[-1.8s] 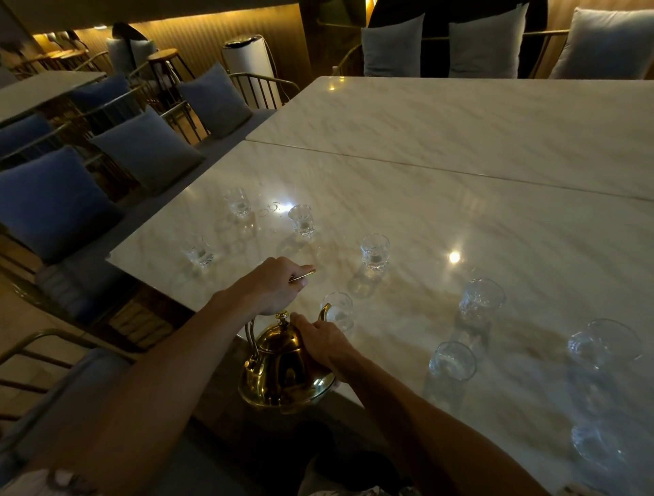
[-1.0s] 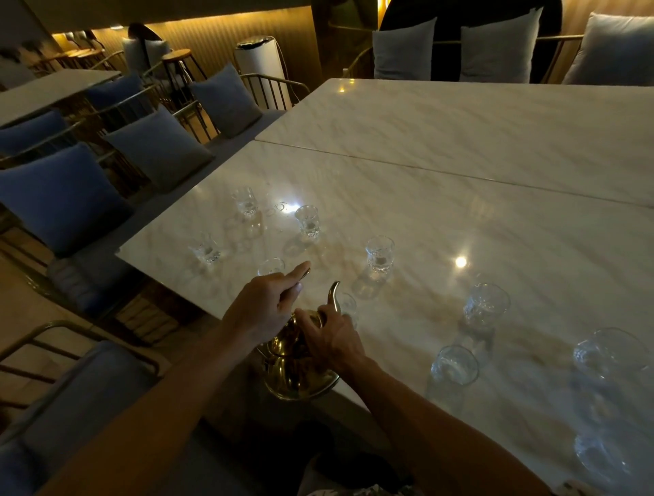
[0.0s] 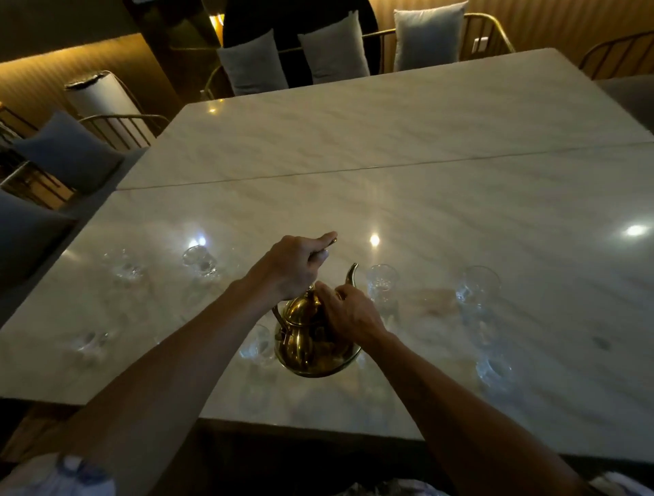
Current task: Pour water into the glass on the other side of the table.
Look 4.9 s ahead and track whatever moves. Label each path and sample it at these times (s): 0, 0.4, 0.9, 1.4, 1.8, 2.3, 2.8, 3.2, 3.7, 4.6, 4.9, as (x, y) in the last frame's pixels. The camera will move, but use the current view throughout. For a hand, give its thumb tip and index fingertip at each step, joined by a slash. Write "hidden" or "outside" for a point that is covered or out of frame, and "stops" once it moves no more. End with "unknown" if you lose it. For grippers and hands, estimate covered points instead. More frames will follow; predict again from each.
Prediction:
golden metal kettle: (315, 340) (323, 329) (331, 323) (330, 323) (329, 323) (327, 322) (326, 320) (326, 319) (327, 319) (327, 329) (313, 349)
left hand: (326, 246)/(335, 223) (350, 243)/(360, 228) (364, 241)/(373, 230) (365, 242)/(374, 233) (364, 243)/(373, 233) (362, 241)/(370, 232) (360, 239)/(369, 230) (361, 238)/(369, 229) (360, 238)/(369, 229) (342, 245)/(351, 222) (326, 258)/(335, 234)
right hand: (315, 278)/(326, 302) (336, 275)/(339, 300) (348, 273)/(346, 303) (347, 274)/(345, 309) (345, 273)/(343, 311) (344, 272)/(344, 306) (342, 270)/(341, 309) (346, 275)/(344, 288) (342, 270)/(342, 303) (335, 273)/(345, 287) (318, 289)/(330, 303)

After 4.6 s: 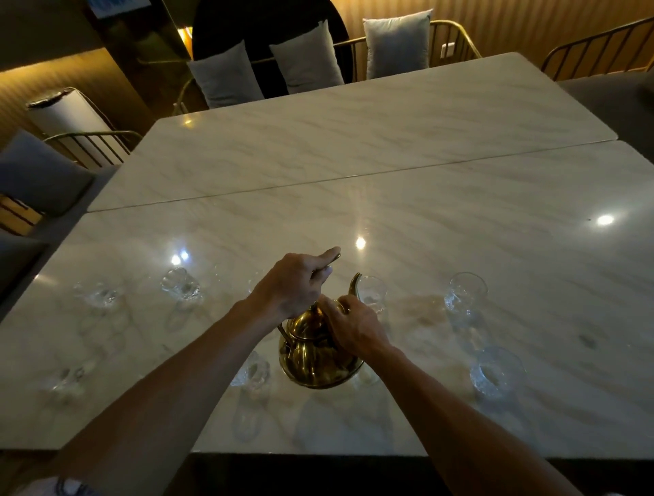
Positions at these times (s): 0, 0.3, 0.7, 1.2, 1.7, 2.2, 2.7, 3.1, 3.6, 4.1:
golden metal kettle: (318, 353) (305, 376) (301, 421) (356, 475) (385, 489) (383, 475) (383, 472) (381, 475) (381, 473) (379, 469)
left hand: (328, 264)/(336, 240) (312, 281)/(320, 254) (306, 321)/(313, 292) (333, 364)/(332, 331) (361, 370)/(354, 340) (358, 356)/(352, 339) (355, 353)/(350, 332) stops
right hand: (322, 293)/(334, 304) (306, 310)/(320, 322) (297, 350)/(313, 360) (329, 398)/(339, 416) (351, 407)/(363, 438) (351, 398)/(362, 432) (351, 394)/(363, 428) (347, 397)/(359, 432) (346, 397)/(360, 435) (346, 393)/(359, 429)

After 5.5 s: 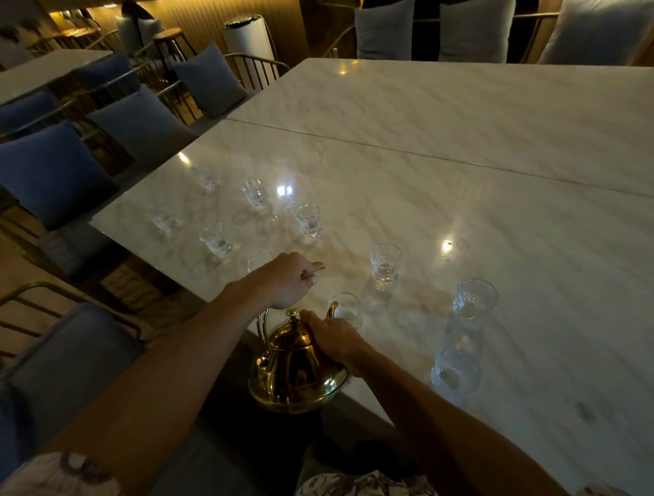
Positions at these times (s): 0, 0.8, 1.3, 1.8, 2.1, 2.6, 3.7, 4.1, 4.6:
golden metal kettle: (297, 368) (302, 362) (374, 336) (410, 327) (414, 325) (416, 318) stops
left hand: (316, 275)/(325, 260) (321, 275)/(333, 247) (421, 249)/(438, 225) (479, 248)/(495, 234) (484, 253)/(497, 244) (488, 248)/(499, 241) stops
right hand: (304, 308)/(304, 341) (310, 302)/(318, 318) (394, 275)/(395, 295) (444, 275)/(430, 304) (448, 278)/(432, 311) (450, 272)/(435, 307) (450, 271)/(436, 305) stops

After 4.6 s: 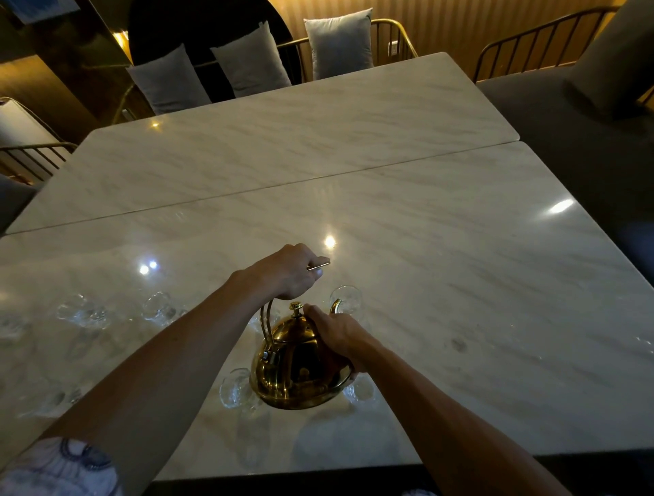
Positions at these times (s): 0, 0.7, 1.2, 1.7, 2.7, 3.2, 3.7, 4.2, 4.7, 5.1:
golden metal kettle: (300, 361) (298, 363) (300, 364) (298, 377) outside outside outside outside (353, 489) (347, 491)
left hand: (321, 267)/(328, 255) (318, 268)/(322, 259) (318, 268)/(324, 254) (307, 281)/(314, 258) (299, 386)/(306, 348) (349, 386)/(350, 354) (354, 381)/(349, 362) (350, 373)/(343, 363) (352, 364)/(348, 353) (351, 362)/(345, 352)
right hand: (306, 303)/(315, 334) (303, 303)/(313, 336) (305, 304)/(313, 338) (298, 312)/(307, 334) (288, 419)/(307, 422) (341, 421)/(354, 450) (340, 424)/(358, 451) (338, 418)/(354, 446) (341, 408)/(353, 436) (333, 410)/(343, 437)

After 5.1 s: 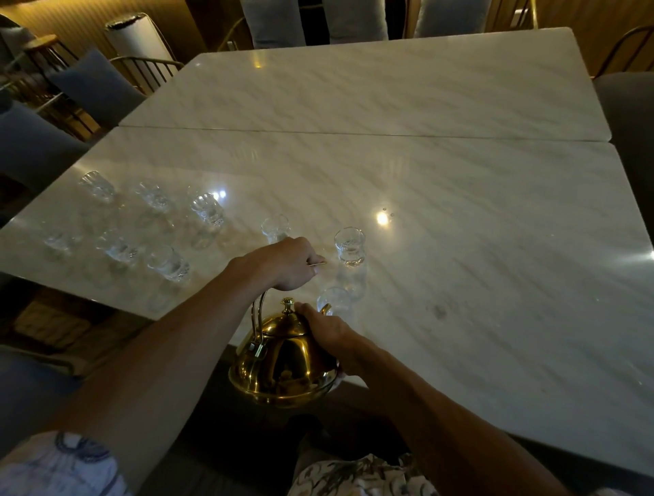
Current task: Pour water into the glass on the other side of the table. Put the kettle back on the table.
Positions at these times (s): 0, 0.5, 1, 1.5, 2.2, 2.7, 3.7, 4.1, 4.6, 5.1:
golden metal kettle: (285, 357) (282, 356) (279, 358) (281, 359) (278, 367) (277, 379) (91, 299) (11, 279) outside outside
left hand: (319, 265)/(321, 260) (317, 266)/(314, 268) (316, 266)/(319, 264) (316, 265)/(321, 256) (308, 268)/(312, 263) (289, 284)/(299, 259) (14, 226)/(3, 196) outside outside outside
right hand: (296, 300)/(302, 331) (298, 300)/(302, 330) (296, 301)/(302, 332) (296, 302)/(297, 333) (292, 307)/(295, 340) (277, 315)/(286, 338) (64, 257)/(108, 258) outside/(32, 248) outside outside

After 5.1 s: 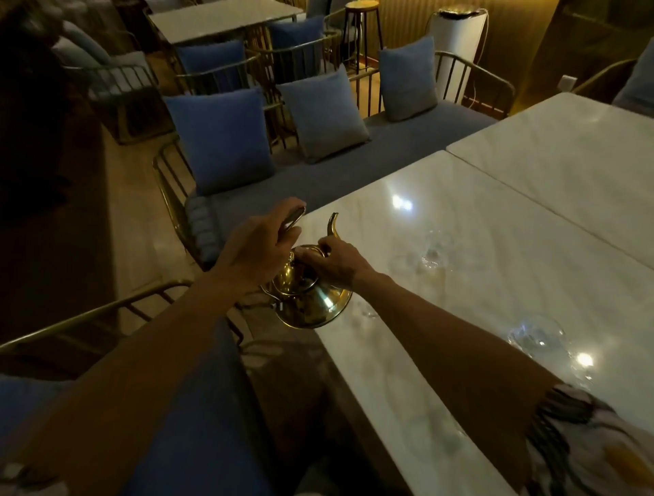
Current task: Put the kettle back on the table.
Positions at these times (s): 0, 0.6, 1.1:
golden metal kettle: (311, 289) (315, 244) (327, 243)
left hand: (299, 224)/(300, 194) (315, 204)/(320, 187) (337, 206)/(343, 193)
right hand: (296, 250)/(314, 253) (316, 225)/(329, 227) (333, 230)/(336, 239)

